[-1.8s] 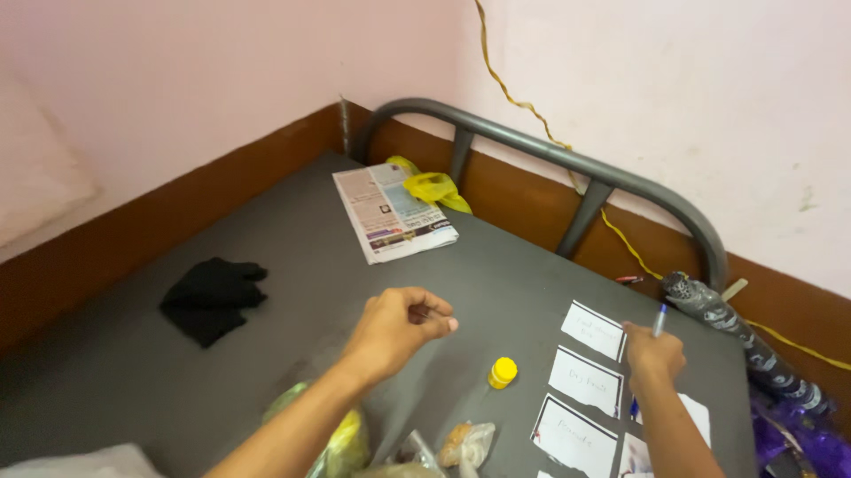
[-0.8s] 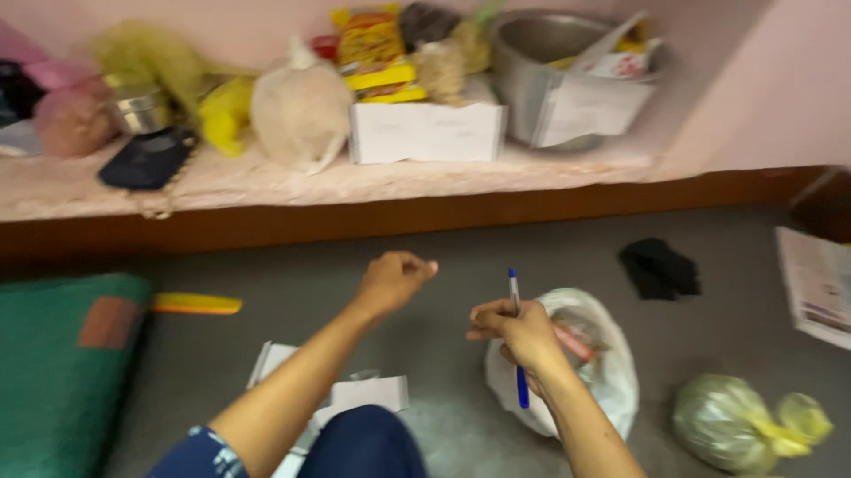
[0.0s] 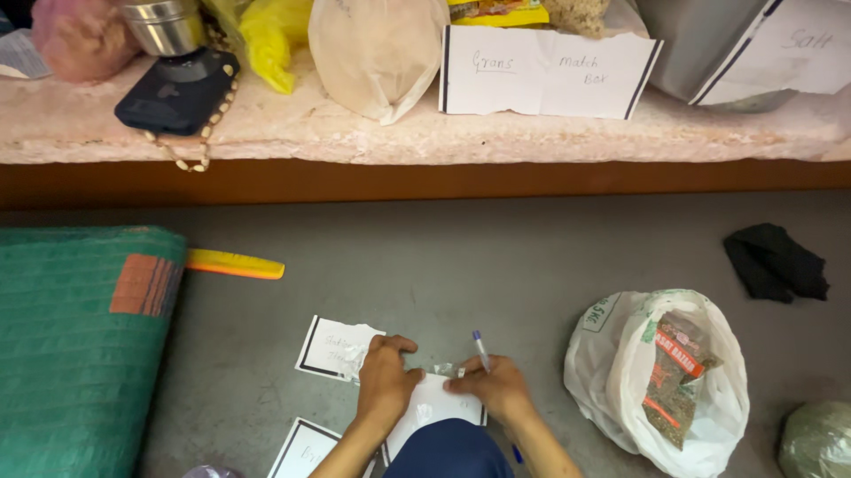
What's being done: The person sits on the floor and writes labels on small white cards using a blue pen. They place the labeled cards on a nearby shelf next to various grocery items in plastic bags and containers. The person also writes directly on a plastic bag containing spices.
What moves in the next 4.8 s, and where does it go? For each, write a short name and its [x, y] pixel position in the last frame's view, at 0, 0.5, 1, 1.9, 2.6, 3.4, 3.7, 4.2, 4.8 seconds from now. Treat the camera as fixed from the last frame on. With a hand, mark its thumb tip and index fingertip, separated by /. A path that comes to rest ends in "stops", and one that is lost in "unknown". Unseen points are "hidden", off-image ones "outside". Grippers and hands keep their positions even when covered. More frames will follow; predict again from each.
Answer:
blue ballpoint pen: [489, 378] [695, 384] outside outside outside [447, 317] [455, 320] [522, 366] outside
torn white card with black border: [338, 349] [338, 349] [338, 349] [338, 349] [338, 349] [342, 346] [349, 353] [394, 335] [703, 395]
white card labeled Wheat Floor: [436, 401] [632, 340] outside outside outside hidden hidden hidden outside
white card with one black edge stripe: hidden [556, 323] outside outside outside stops
left hand: [420, 375]/[413, 350] [463, 349]/[455, 327] outside outside [662, 475]/[642, 431] [341, 353]/[287, 320] [348, 361]/[302, 325] [398, 342]/[378, 329] [741, 441]/[666, 330]
right hand: [451, 389]/[462, 379] [649, 339]/[648, 326] outside outside outside [430, 339]/[434, 327] [434, 342]/[438, 333] [483, 344]/[482, 337] [763, 466]/[750, 446]

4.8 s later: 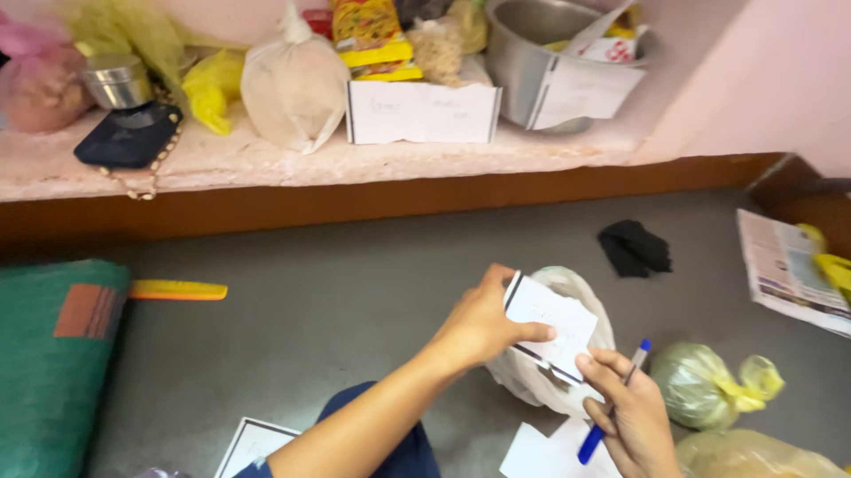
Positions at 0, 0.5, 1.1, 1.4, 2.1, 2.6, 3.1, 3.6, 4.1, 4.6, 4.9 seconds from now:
blue ballpoint pen: [614, 401] [656, 415] [562, 395] [547, 399] [443, 446] [400, 430] [595, 409] [826, 466] [763, 457] [718, 474] [734, 477]
white card labeled Gram Floor: [373, 437] [373, 437] [373, 437] [373, 437] [383, 445] [379, 446] [532, 363] [769, 368] [701, 379] [640, 395] [661, 384]
white card labeled Bread: [255, 447] [255, 447] [255, 447] [298, 456] [322, 399] [385, 364] [396, 293] [642, 347] [633, 430] [629, 439] [652, 428]
torn white card with black border: [551, 327] [611, 464] stops
left hand: [549, 334]/[511, 278] [418, 279]/[395, 245] [311, 426]/[256, 386] [307, 438]/[255, 388] [333, 374]/[310, 366] [399, 341]/[381, 333] [414, 265]/[395, 254] [657, 317]/[633, 312] [655, 412]/[643, 404] [638, 388]/[633, 375] [633, 402]/[616, 373]
right hand: [590, 367]/[587, 360] [617, 421]/[631, 414] [523, 373]/[520, 366] [507, 378]/[505, 371] outside/[404, 409] [409, 477]/[401, 413] [564, 378]/[570, 368] [814, 411]/[817, 408] [748, 413]/[747, 402] [691, 430]/[694, 443] [709, 426]/[705, 433]

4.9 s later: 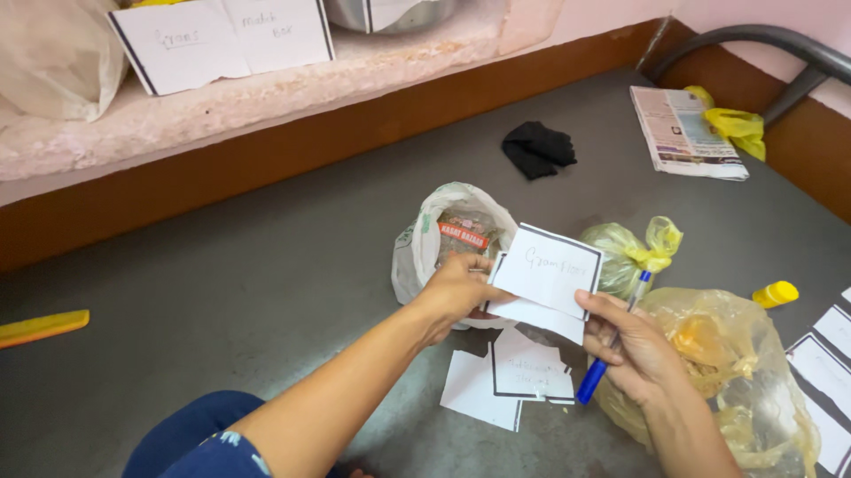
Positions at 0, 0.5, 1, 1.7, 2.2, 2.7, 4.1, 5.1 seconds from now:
blue ballpoint pen: [614, 337] [613, 320] [644, 309] outside hidden outside outside hidden
white card labeled Gram Floor: [547, 270] [550, 252] [555, 250] outside hidden outside outside hidden
white card labeled Bread: [535, 315] [532, 295] [579, 295] outside hidden outside outside outside
left hand: [512, 295]/[500, 271] [500, 233]/[515, 264] [526, 255]/[520, 259] outside unknown
right hand: [586, 296]/[587, 304] [583, 284]/[582, 285] [608, 272]/[602, 271] outside unknown

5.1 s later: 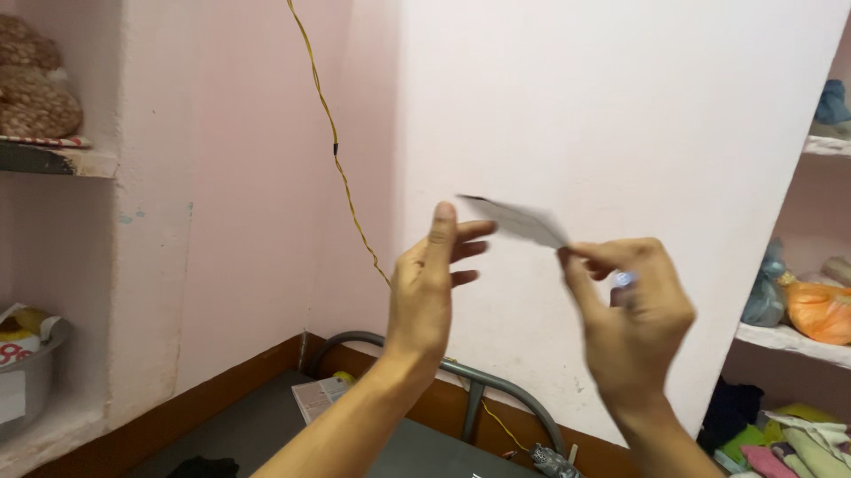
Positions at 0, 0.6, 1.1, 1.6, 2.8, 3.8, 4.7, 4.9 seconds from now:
blue ballpoint pen: [625, 285] [580, 360] outside [487, 473] outside outside outside outside
white card labeled Gram Floor: [513, 220] [496, 300] [492, 443] [448, 472] [437, 464] stops
left hand: [451, 217]/[490, 234] [463, 306]/[460, 310] [385, 411]/[388, 416] [374, 459]/[373, 461] outside outside outside outside
right hand: [565, 248]/[574, 249] [529, 333]/[531, 339] [514, 459]/[514, 462] outside outside outside outside outside

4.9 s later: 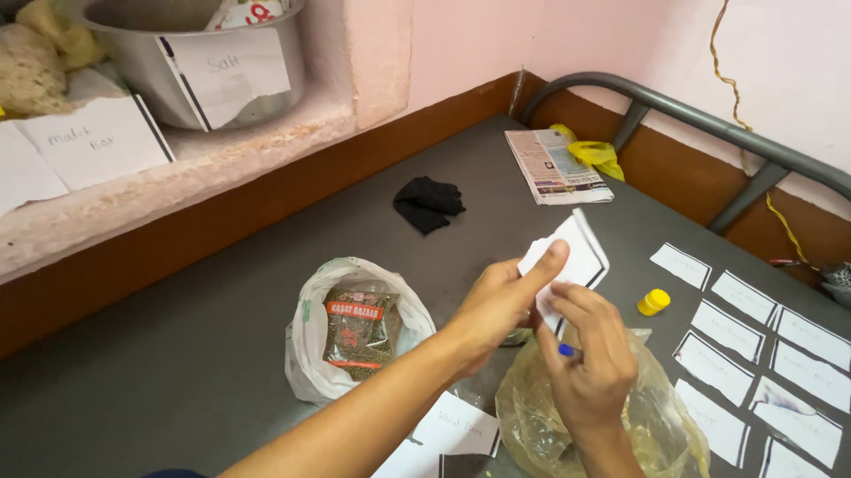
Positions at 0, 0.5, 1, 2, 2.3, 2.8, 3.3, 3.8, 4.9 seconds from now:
blue ballpoint pen: [565, 351] [717, 275] [756, 329] [608, 254] [597, 207] [512, 378] [516, 381] [523, 392] [576, 334]
torn white card with black border: [565, 266] [664, 236] [728, 277] [674, 279] stops
white card labeled Wheat Floor: [460, 425] [460, 425] [460, 425] [460, 425] [460, 425] [460, 425] [472, 425] [470, 401] [533, 272]
small yellow bottle: [653, 303] [653, 303] [653, 303] [596, 269] [575, 256] stops
left hand: [552, 253]/[565, 292] [555, 245]/[557, 266] [650, 200]/[640, 226] [555, 219]/[549, 236] [495, 346]/[494, 346] [445, 380]/[447, 377] [440, 392]/[441, 381] [464, 384]/[447, 367] [491, 288]/[472, 268]
right hand: [539, 317]/[555, 300] [690, 250]/[712, 268] [743, 297]/[743, 303] [590, 268]/[609, 274] [568, 218]/[588, 230] [484, 357]/[483, 365] [520, 404]/[516, 397] [491, 378]/[497, 372] [555, 287]/[561, 289]

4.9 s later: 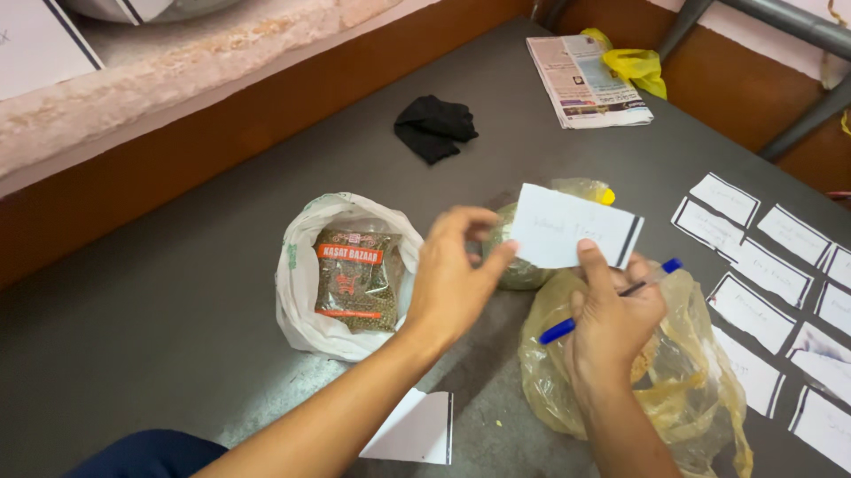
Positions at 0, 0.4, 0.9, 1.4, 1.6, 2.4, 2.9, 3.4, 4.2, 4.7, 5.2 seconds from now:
blue ballpoint pen: [612, 301] [536, 309] [625, 308] [842, 306] [762, 331] [826, 271] [525, 397] [470, 377] [503, 425] [546, 345] [555, 330]
white card labeled Wheat Floor: [574, 230] [518, 234] [568, 229] outside [749, 266] [691, 270] stops
white card with one black edge stripe: [414, 428] [414, 428] [414, 428] [414, 428] [414, 428] [414, 428] [414, 428] [414, 428] outside [457, 392] hidden
left hand: [514, 246]/[490, 220] [519, 230]/[530, 235] [501, 225]/[541, 239] [620, 193]/[624, 207] [670, 191]/[657, 198] [530, 291]/[527, 288] [428, 434]/[409, 397] [408, 411]/[408, 373] [415, 434]/[421, 385] [472, 347]/[469, 312] [503, 346]/[502, 313]
right hand: [590, 246]/[597, 249] [512, 291]/[523, 257] [574, 276]/[585, 258] [849, 255]/[838, 254] [760, 294]/[742, 286] [820, 225]/[814, 225] [464, 379]/[464, 386] [439, 405]/[449, 404] [451, 411]/[460, 398] [561, 308]/[518, 312] [550, 300]/[528, 305]

